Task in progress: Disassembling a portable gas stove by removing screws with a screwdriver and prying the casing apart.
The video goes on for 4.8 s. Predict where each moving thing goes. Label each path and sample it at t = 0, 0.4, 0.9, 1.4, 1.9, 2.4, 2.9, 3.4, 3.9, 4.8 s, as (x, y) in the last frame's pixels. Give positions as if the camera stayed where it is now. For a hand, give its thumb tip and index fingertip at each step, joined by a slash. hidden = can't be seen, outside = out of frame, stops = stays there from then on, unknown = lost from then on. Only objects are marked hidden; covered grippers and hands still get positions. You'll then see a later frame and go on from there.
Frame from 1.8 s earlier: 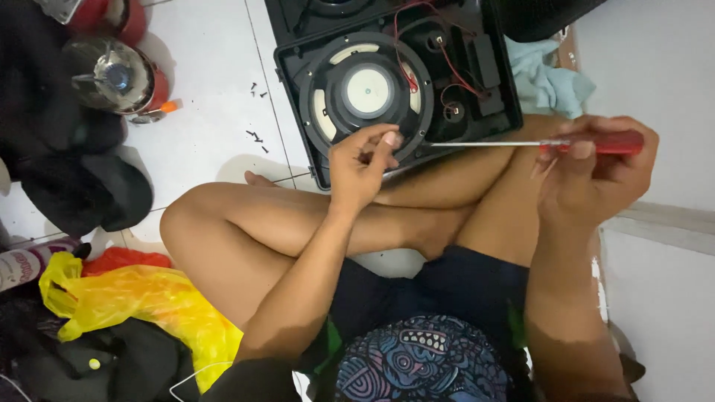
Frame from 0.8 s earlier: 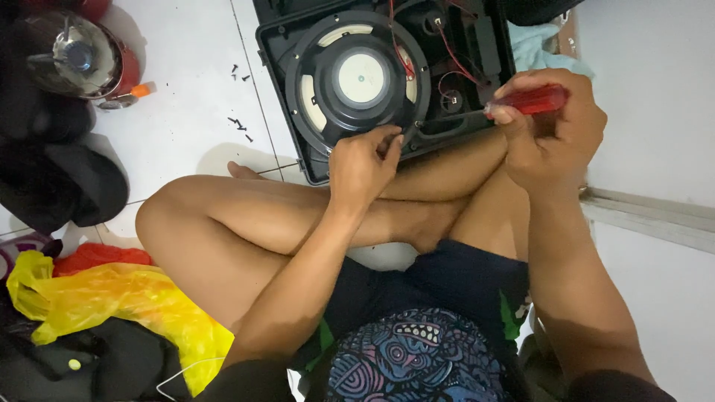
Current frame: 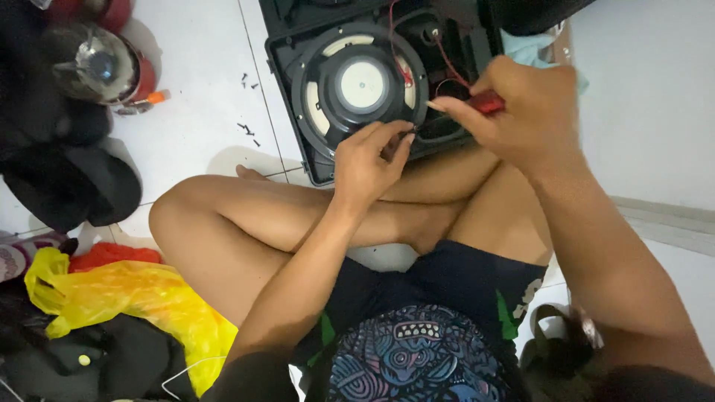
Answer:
red-handled screwdriver: (474, 107) (440, 86) (437, 101) (429, 100) (421, 98) (422, 105) hidden hidden hidden hidden
left hand: (405, 140)/(408, 124) (423, 121)/(428, 108) (428, 121)/(429, 103) (422, 115)/(434, 101) (422, 114)/(416, 113) (414, 118)/(418, 102) (414, 127)/(411, 123) (423, 129)/(419, 122) (415, 137)/(418, 101) (426, 137)/(430, 123)
right hand: (433, 104)/(482, 97) (393, 65)/(451, 92) (436, 60)/(458, 51) (400, 94)/(455, 70) (431, 105)/(411, 66) (432, 102)/(426, 84) (427, 98)/(438, 92) (417, 112)/(455, 86) (445, 103)/(481, 96) (441, 99)/(444, 113)

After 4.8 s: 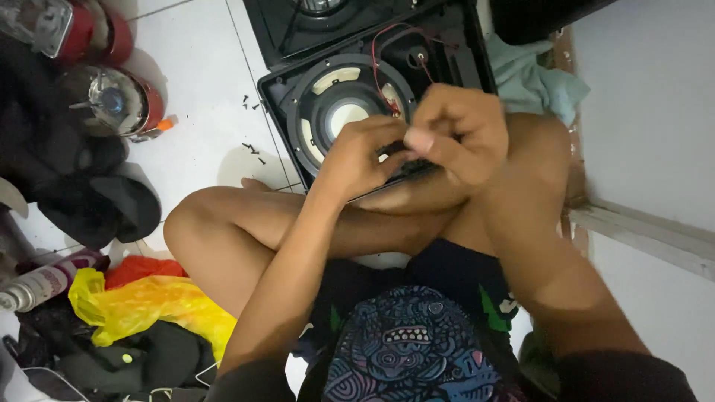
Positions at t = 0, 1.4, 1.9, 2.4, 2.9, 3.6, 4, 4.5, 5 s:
red-handled screwdriver: hidden (421, 186) (419, 175) (433, 139) hidden hidden hidden (421, 152) (414, 154)
left hand: (410, 155)/(412, 143) (402, 194)/(414, 162) (387, 179)/(385, 166) (434, 148)/(428, 135) (404, 174)/(399, 160) (409, 169)/(408, 168) (373, 125)/(345, 85) (444, 149)/(433, 129) (384, 132)/(388, 117)
right hand: (415, 130)/(419, 142) (382, 227)/(383, 214) (448, 160)/(446, 164) (459, 101)/(449, 107) (427, 149)/(418, 146) (407, 198)/(400, 202) (436, 119)/(435, 119) (465, 112)/(449, 110) (437, 129)/(427, 132)

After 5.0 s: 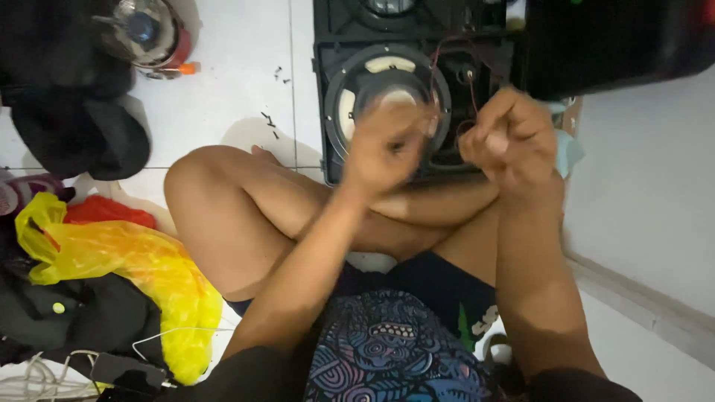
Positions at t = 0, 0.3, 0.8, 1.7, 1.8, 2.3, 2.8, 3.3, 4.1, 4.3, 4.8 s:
red-handled screwdriver: (464, 153) (463, 152) (460, 150) (465, 152) (473, 156) (513, 173) (545, 235) (554, 255) (473, 255) (445, 237) (443, 204)
small black screw: hidden hidden hidden hidden hidden hidden hidden (406, 200) (374, 201) (359, 197) (347, 174)
left hand: (426, 130)/(436, 116) (425, 119)/(398, 82) (421, 117)/(396, 80) (263, 85)/(266, 77) (274, 91)/(274, 80) (276, 86)/(278, 89) (358, 182)/(357, 172) (395, 193)/(400, 192) (368, 199)/(375, 194) (353, 193)/(361, 192) (331, 166)/(342, 157)
right hand: (492, 136)/(478, 137) (498, 129)/(496, 127) (523, 131)/(518, 122) (513, 133)/(529, 108) (521, 135)/(536, 113) (571, 163)/(577, 157) (668, 267)/(640, 252) (687, 303)/(658, 287) (545, 305)/(532, 285) (489, 273)/(490, 260) (472, 214)/(477, 208)

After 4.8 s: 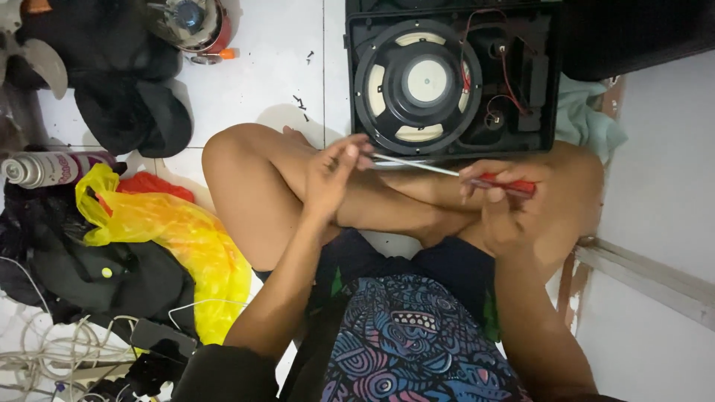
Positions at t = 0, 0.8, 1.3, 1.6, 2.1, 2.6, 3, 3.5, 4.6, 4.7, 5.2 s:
red-handled screwdriver: (465, 178) (478, 163) (474, 171) (477, 175) (459, 159) (452, 156) (436, 157) (412, 133) (399, 135) stops
small black screw: (370, 154) (390, 152) (390, 167) (393, 171) (384, 141) (380, 141) (379, 141) hidden hidden hidden hidden
left hand: (354, 145)/(365, 138) (375, 108)/(382, 60) (364, 85)/(417, 6) (367, 81)/(417, 13) (371, 81)/(416, 19) (378, 82)/(416, 13) (368, 79)/(415, 7) (396, 147)/(396, 141) (391, 141)/(398, 131) stops
right hand: (494, 186)/(501, 182) (505, 167)/(520, 157) (501, 171)/(514, 163) (506, 174)/(521, 167) (476, 164)/(495, 156) (463, 160)/(481, 152) (421, 166)/(438, 150) (383, 114)/(410, 133) (402, 164)/(396, 120) (412, 133)/(406, 136) (398, 146)/(401, 133)

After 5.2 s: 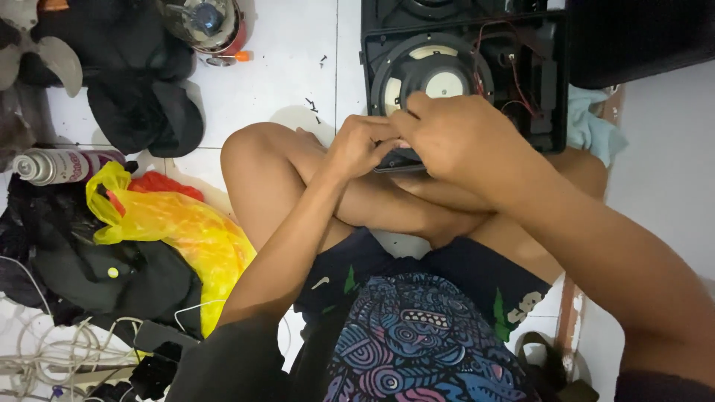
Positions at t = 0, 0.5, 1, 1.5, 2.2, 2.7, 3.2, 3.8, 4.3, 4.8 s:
left hand: (404, 139)/(408, 138) (403, 135)/(408, 135) (394, 140)/(401, 136) (403, 146)/(409, 143) (400, 138)/(395, 134) (405, 140)/(408, 135) (411, 139)/(413, 135) (406, 139)/(408, 136) (401, 141)/(404, 137) (373, 121)/(370, 97)
right hand: (410, 147)/(414, 135) (404, 130)/(408, 117) (403, 132)/(408, 98) (399, 172)/(387, 131) (425, 89)/(418, 97) (408, 132)/(382, 114) (402, 123)/(433, 130) (399, 129)/(399, 124) (404, 121)/(423, 130) (419, 118)/(438, 117)

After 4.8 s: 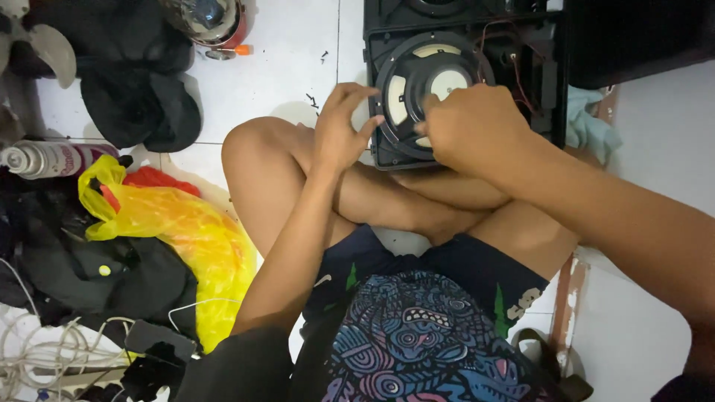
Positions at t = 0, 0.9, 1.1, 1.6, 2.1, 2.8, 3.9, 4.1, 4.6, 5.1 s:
left hand: (381, 117)/(377, 93) (386, 143)/(365, 87) (386, 141)/(365, 86) (388, 143)/(366, 88) (389, 143)/(366, 88) (389, 143)/(368, 87) (412, 146)/(367, 80) (389, 141)/(369, 87) (381, 113)/(369, 108) (379, 116)/(371, 118)
right hand: (430, 114)/(447, 113) (435, 131)/(450, 128) (438, 139)/(433, 125) (420, 140)/(422, 132) (419, 137)/(425, 135) (443, 134)/(453, 140) (438, 141)/(452, 127) (446, 126)/(450, 127) (410, 164)/(424, 143) (430, 138)/(439, 132)

